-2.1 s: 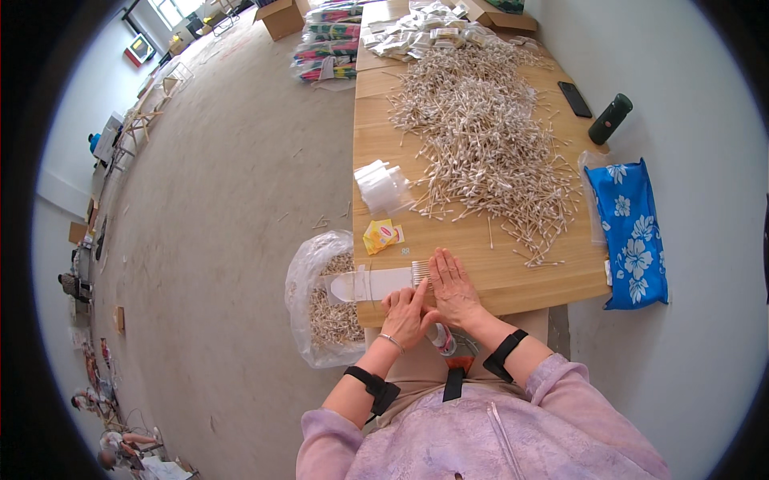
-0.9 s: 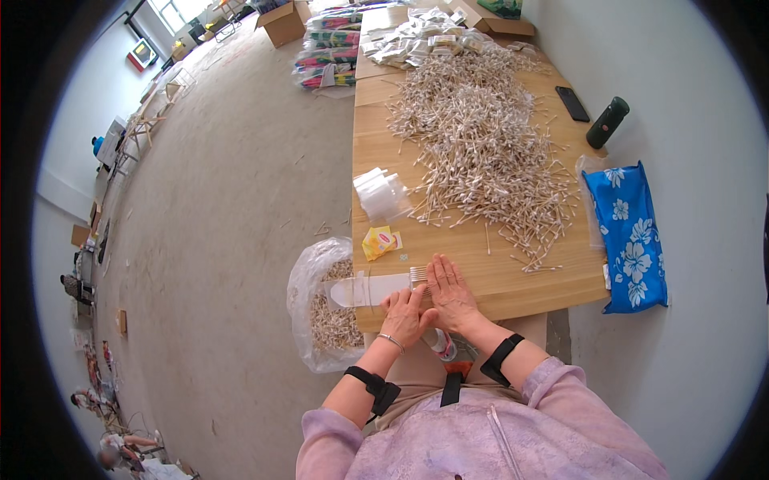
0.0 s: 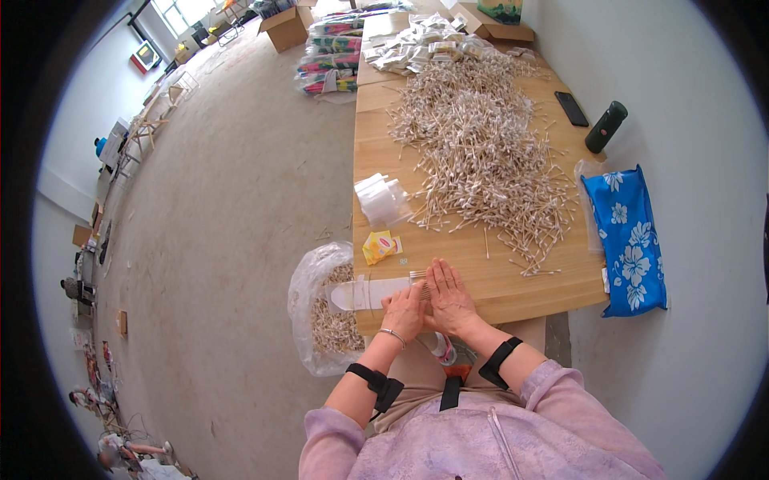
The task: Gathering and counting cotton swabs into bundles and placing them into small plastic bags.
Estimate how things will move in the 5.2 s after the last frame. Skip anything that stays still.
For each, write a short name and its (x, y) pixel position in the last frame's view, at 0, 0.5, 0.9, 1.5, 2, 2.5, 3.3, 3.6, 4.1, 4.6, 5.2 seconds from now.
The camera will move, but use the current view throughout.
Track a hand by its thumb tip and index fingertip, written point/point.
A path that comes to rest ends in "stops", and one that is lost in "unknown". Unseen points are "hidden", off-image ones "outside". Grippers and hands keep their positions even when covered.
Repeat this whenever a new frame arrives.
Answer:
bundle of cotton swabs: (419, 282) (426, 283) (418, 285) (389, 288) (387, 291) (373, 291) (354, 293) (344, 294) (347, 294) (357, 293) (357, 295)
left hand: (424, 304)/(420, 278) (422, 298)/(415, 273) (404, 279)/(398, 261) (374, 281)/(380, 267) (376, 280)/(383, 266) (356, 309)/(350, 275) (358, 312)/(359, 280) (347, 306)/(331, 276) (353, 283)/(359, 286) stops
right hand: (423, 309)/(432, 267) (423, 317)/(431, 275) (417, 317)/(429, 277) (392, 312)/(406, 275) (390, 314)/(403, 277) (380, 316)/(394, 277) (363, 320)/(375, 281) (354, 321)/(370, 282) (353, 322)/(365, 281) (393, 251)/(401, 234) (400, 241)/(405, 243)

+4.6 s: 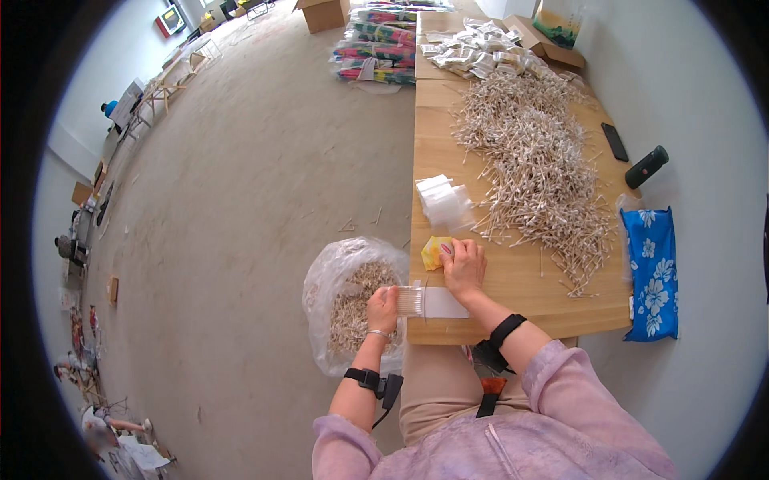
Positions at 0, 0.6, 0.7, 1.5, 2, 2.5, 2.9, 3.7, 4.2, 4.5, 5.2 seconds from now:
yellow paper label: (443, 248) (447, 252) (447, 253) (407, 301) stops
left hand: (395, 286)/(397, 291) (394, 287)/(397, 292) (394, 287)/(397, 292) (394, 285)/(397, 291) (391, 286)/(395, 290) (368, 284)/(359, 281) (473, 286)/(472, 266) (473, 267)/(473, 262) (502, 294)/(509, 276) (508, 294)/(512, 263) (511, 284)/(511, 278)
right hand: (442, 257)/(452, 241) (451, 248)/(454, 251) (452, 248)/(454, 251) (419, 294)/(423, 300) (443, 260)/(449, 253) (491, 268)/(499, 256) (525, 294)/(527, 287) (540, 286)/(544, 282) (524, 287)/(524, 281) (537, 288)/(540, 280) (541, 293)/(543, 288)

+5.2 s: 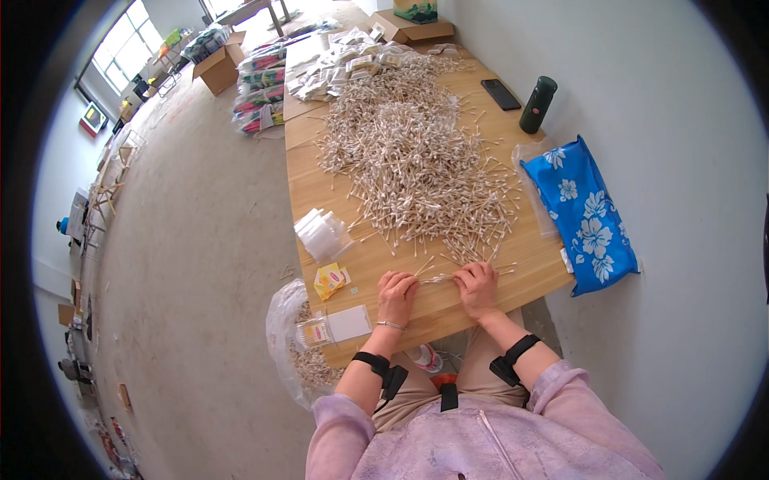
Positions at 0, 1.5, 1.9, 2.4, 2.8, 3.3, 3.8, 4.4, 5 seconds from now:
bundle of cotton swabs: (433, 278) (420, 289) (420, 289) (412, 292) (402, 294) (401, 304) stops
left hand: (417, 284)/(415, 278) (413, 299)/(410, 285) (413, 298)/(411, 292) (412, 299)/(403, 280) (396, 294)/(396, 279) (383, 289)/(382, 276) (380, 288)/(381, 275) (381, 289)/(379, 277) (390, 308)/(385, 291)
right hand: (455, 281)/(455, 276) (456, 273)/(452, 265) (448, 267)/(449, 266) (436, 278)/(432, 267) (413, 292)/(411, 264) (408, 339)/(407, 297) (416, 348)/(408, 309) (421, 308)/(415, 289) (420, 306)/(420, 300)

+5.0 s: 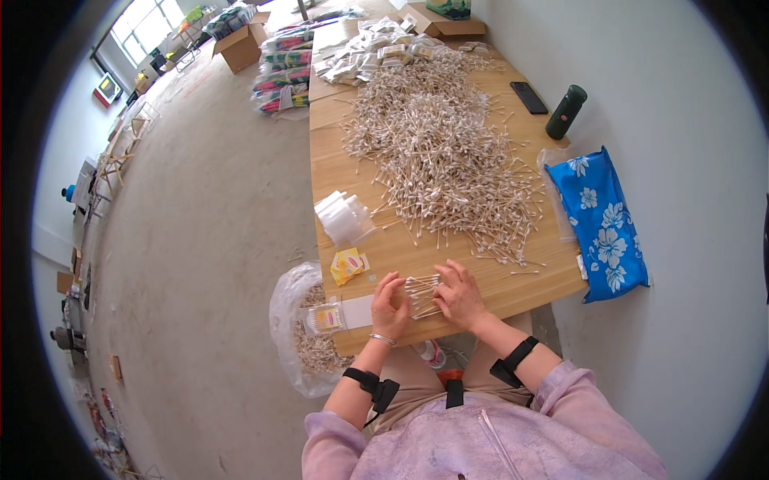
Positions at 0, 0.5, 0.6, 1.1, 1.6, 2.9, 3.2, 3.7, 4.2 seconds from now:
left hand: (406, 298)/(403, 281) (409, 290)/(407, 278) (412, 288)/(411, 278) (416, 287)/(416, 286) (424, 290)/(425, 287) (426, 286)/(429, 285) (427, 287)/(430, 286) (422, 285)/(426, 283) (419, 312)/(416, 308)

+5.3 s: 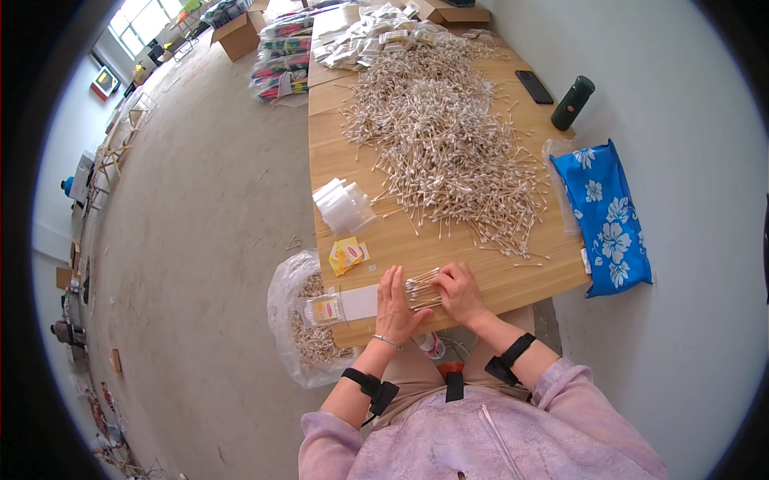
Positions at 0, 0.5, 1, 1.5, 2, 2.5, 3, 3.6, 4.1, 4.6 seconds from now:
left hand: (427, 312)/(399, 268) (427, 311)/(419, 283) (427, 303)/(415, 281) (416, 274)/(413, 270) (415, 277)/(413, 276) (349, 286)/(351, 295) (395, 313)/(377, 284) (406, 289)/(391, 263) (401, 287)/(392, 266) (392, 280)/(387, 261)
right hand: (437, 285)/(435, 282) (429, 274)/(425, 269) (438, 257)/(435, 251) (431, 272)/(431, 275) (424, 281)/(425, 290) (429, 265)/(428, 275) (426, 289)/(425, 270) (423, 302)/(430, 260) (418, 316)/(420, 273) (421, 301)/(430, 258)

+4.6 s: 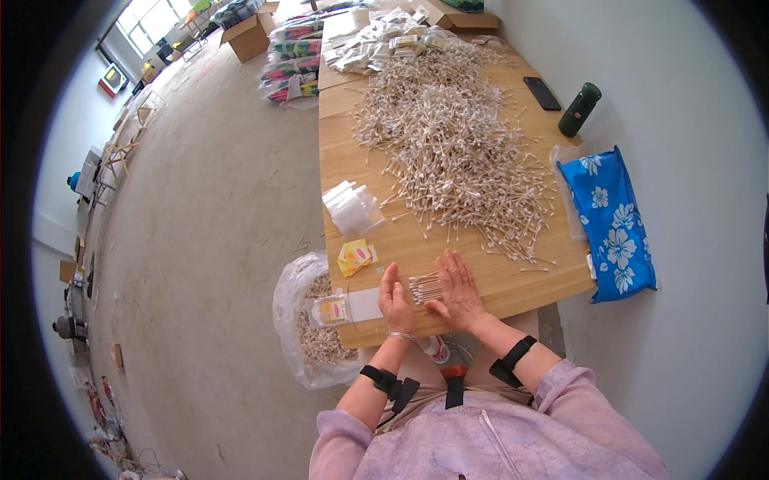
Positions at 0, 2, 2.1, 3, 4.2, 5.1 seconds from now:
left hand: (400, 282)/(395, 264) (391, 278)/(394, 262) (391, 278)/(394, 262) (391, 276)/(395, 259) (435, 326)/(421, 294) (434, 313)/(417, 284)
right hand: (428, 304)/(438, 262) (447, 268)/(446, 246) (451, 267)/(449, 246) (416, 315)/(425, 269) unknown

